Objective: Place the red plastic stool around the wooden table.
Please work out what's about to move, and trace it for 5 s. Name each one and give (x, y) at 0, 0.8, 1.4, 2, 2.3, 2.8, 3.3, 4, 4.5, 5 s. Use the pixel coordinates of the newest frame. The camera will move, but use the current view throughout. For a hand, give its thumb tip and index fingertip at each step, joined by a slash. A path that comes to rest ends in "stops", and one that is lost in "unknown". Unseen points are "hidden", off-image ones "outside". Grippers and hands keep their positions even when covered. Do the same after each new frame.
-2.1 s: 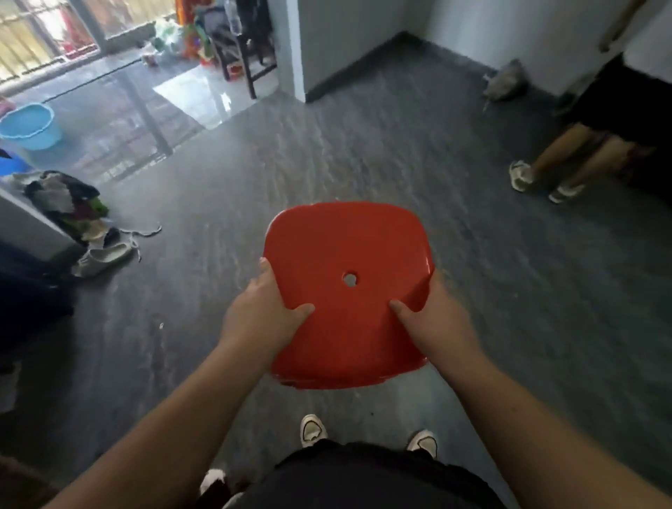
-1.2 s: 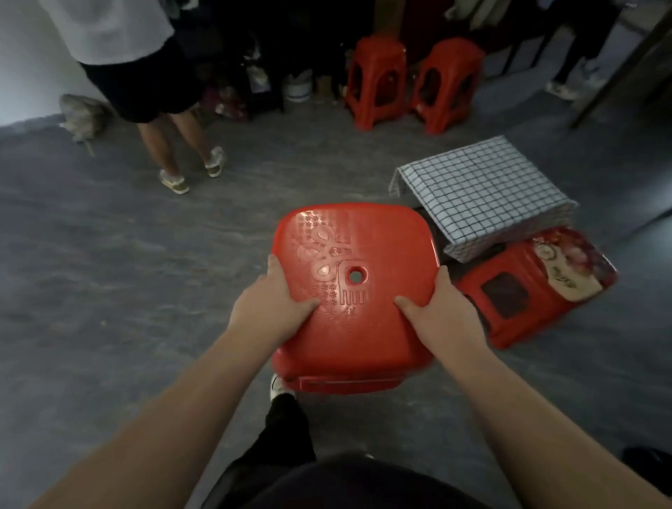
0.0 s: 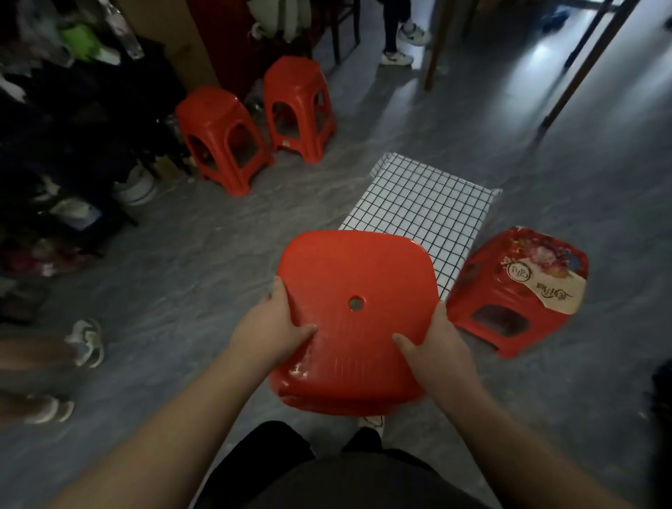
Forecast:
plain red plastic stool: (356, 317) (352, 313) (356, 338) (341, 332) stops
left hand: (317, 323)/(273, 270) (315, 287)/(311, 248) (332, 321)/(325, 291) (313, 289)/(317, 266) (284, 255)/(282, 223) (212, 215)/(205, 178) (96, 136)/(90, 106) (125, 60)/(118, 43) (136, 37)/(124, 28) (159, 56)/(153, 53)
right hand: (393, 331)/(435, 297) (355, 318)/(399, 312) (364, 345)/(395, 337) (360, 308)/(378, 291) (332, 286)/(349, 250) (250, 222)/(263, 185) (131, 135)/(151, 110) (155, 55)/(165, 42) (160, 20)/(165, 15) (177, 47)/(180, 42)

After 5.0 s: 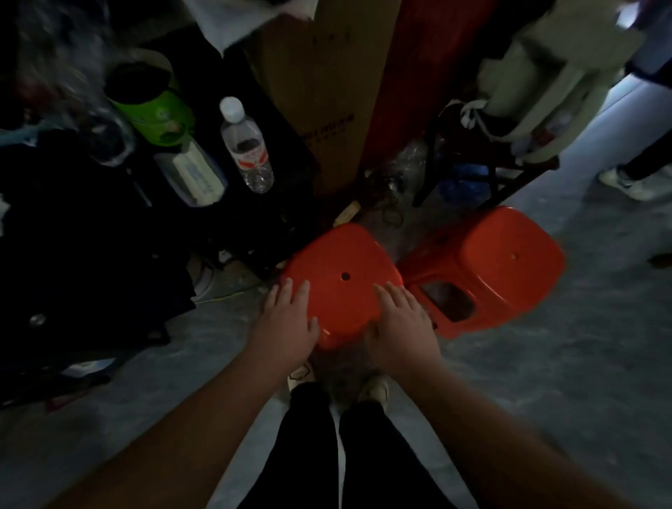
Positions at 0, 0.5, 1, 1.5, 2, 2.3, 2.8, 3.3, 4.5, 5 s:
plain red plastic stool: (342, 283) (343, 291) (348, 298) (370, 273) (384, 254) (414, 307) outside outside (420, 503) (440, 499)
left hand: (317, 314)/(303, 276) (324, 291)/(290, 274) (330, 289)/(294, 264) (354, 273)/(296, 210) (343, 212)/(318, 139) (398, 268)/(405, 184) outside outside outside outside
right hand: (371, 323)/(377, 281) (363, 270)/(378, 241) (381, 277)/(397, 242) (458, 275)/(498, 212) (463, 261)/(530, 213) (497, 385)/(601, 368) outside outside outside outside

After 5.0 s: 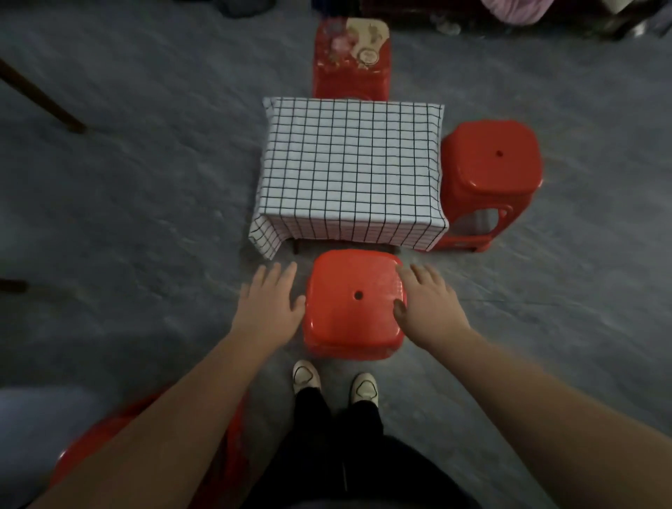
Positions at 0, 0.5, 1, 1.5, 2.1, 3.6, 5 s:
plain red plastic stool: (142, 451) (142, 451) (142, 451) (142, 451) (191, 431) outside (88, 113)
left hand: (302, 292)/(289, 258) (192, 379)/(151, 336) outside outside outside outside outside
right hand: (396, 298)/(402, 261) (315, 367)/(314, 300) outside outside (106, 487)/(62, 468) outside outside

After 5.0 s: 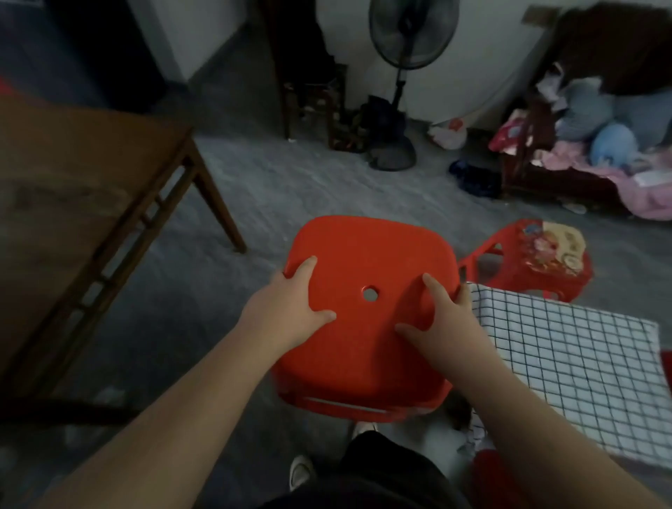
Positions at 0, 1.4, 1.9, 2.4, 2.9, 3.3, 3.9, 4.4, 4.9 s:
plain red plastic stool: (368, 313) (428, 314) (406, 357) (406, 360) (382, 353) (364, 349) (343, 348) (342, 350) (354, 351)
left hand: (339, 310)/(312, 251) (440, 248)/(476, 236) (419, 316)/(449, 311) (417, 320)/(446, 316) (392, 312)/(420, 306) (372, 308)/(401, 302) (351, 307)/(381, 301) (351, 307)/(379, 302) (364, 274)/(380, 276)
right hand: (395, 327)/(425, 270) (443, 278)/(486, 302) (417, 345)/(446, 366) (407, 343)/(440, 366) (382, 334)/(415, 355) (362, 331)/(394, 350) (340, 329)/(370, 349) (339, 330)/(370, 350) (352, 319)/(373, 331)

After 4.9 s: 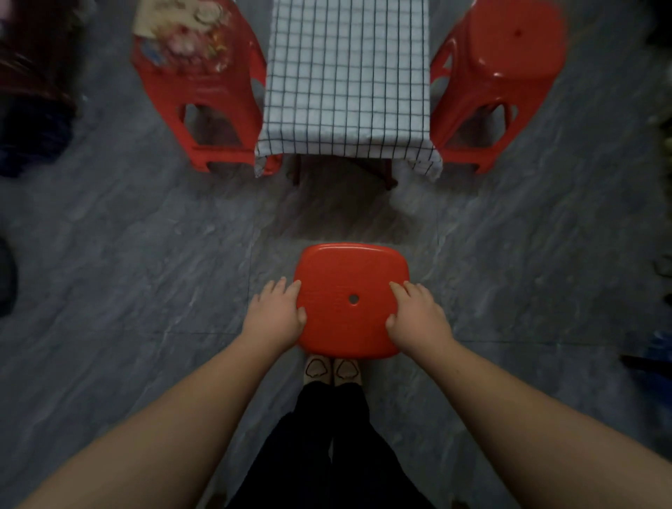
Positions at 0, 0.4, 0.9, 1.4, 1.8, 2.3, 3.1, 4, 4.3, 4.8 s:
red stool with floral seat: (200, 73) (200, 73) (200, 73) (200, 73) (200, 73) (200, 73) (200, 73) (200, 73) (217, 88) (187, 105)
left hand: (302, 306)/(295, 278) (164, 388)/(133, 317) outside outside outside outside outside outside (164, 15)/outside (112, 6)/outside
right hand: (391, 315)/(394, 280) (352, 403)/(354, 315) outside outside outside outside outside (131, 10)/(156, 26) (158, 40)/(179, 58) (108, 36)/(130, 57)

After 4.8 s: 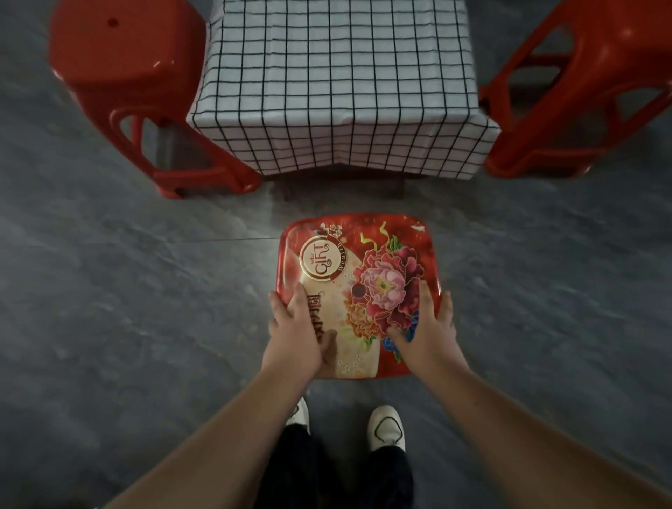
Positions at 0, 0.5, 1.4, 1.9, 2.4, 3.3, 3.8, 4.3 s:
red stool with floral seat: (359, 296) (363, 344) (354, 319) stops
left hand: (334, 327)/(297, 279) (336, 407)/(296, 353) (269, 427)/(251, 374) unknown
right hand: (390, 325)/(426, 279) (398, 410)/(434, 357) (429, 428)/(437, 362) unknown

